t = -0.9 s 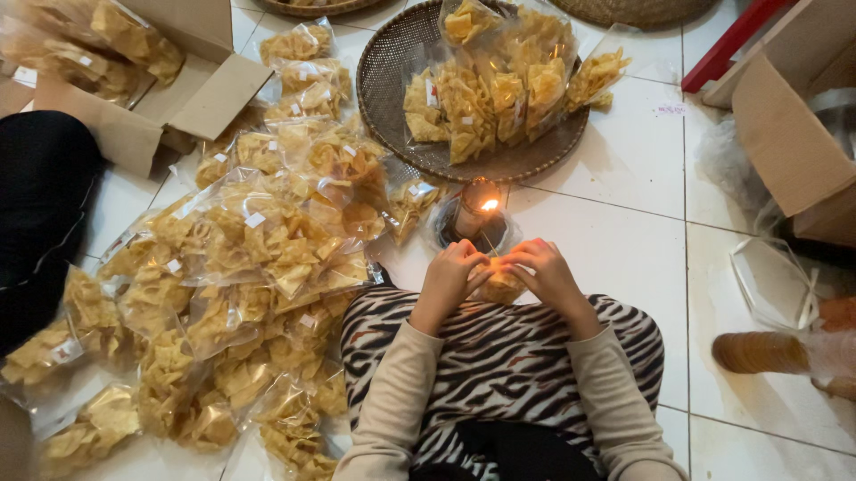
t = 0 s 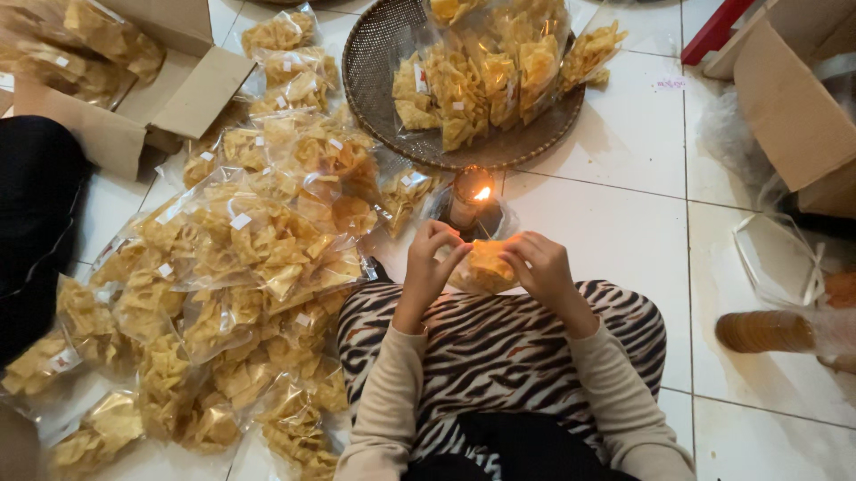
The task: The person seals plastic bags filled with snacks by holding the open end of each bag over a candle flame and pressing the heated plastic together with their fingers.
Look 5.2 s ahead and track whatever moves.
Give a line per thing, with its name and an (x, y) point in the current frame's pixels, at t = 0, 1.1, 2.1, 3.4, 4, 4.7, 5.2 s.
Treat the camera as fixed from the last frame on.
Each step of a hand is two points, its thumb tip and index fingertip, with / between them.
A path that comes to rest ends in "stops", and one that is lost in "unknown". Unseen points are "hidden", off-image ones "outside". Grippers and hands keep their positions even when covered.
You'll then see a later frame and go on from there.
clear plastic bag of yellow chips: (486, 267) (485, 294) (490, 291) (507, 298) (503, 298) (495, 292) (493, 291)
left hand: (470, 247)/(461, 245) (468, 227)/(465, 230) (467, 227)/(462, 232) (483, 226)/(475, 232) (461, 229)/(462, 233) (463, 225)/(459, 231) (458, 224)/(454, 227)
right hand: (501, 254)/(509, 251) (500, 226)/(495, 231) (505, 225)/(504, 229) (528, 239)/(529, 242) (510, 232)/(506, 234) (501, 225)/(497, 230) (499, 226)/(497, 233)

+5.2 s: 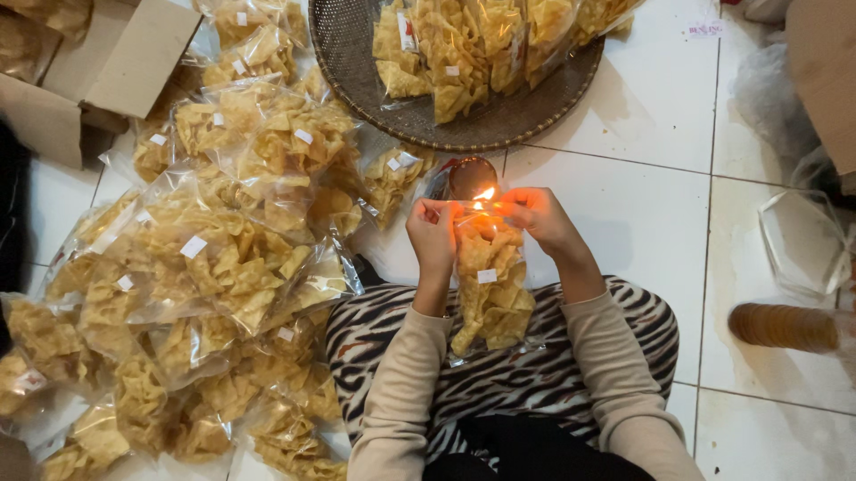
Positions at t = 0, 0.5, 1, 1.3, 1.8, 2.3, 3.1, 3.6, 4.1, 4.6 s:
clear plastic bag of yellow chips: (492, 282) (487, 280) (483, 282) (481, 282) (476, 282) (470, 282) (464, 278) (457, 276) stops
left hand: (453, 203)/(448, 208) (444, 199)/(440, 205) (440, 201)/(434, 205) (436, 202)/(432, 205) (430, 202)/(425, 205) (423, 201)/(419, 205) (414, 198)/(410, 204) (409, 199)/(403, 203) (404, 199)/(400, 203) (402, 201)/(396, 205)
right hand: (501, 207)/(498, 213) (502, 208)/(504, 213) (498, 209)/(507, 216) (497, 209)/(512, 218) (502, 211)/(506, 218) (494, 211)/(500, 219) (488, 210)/(494, 216) stops

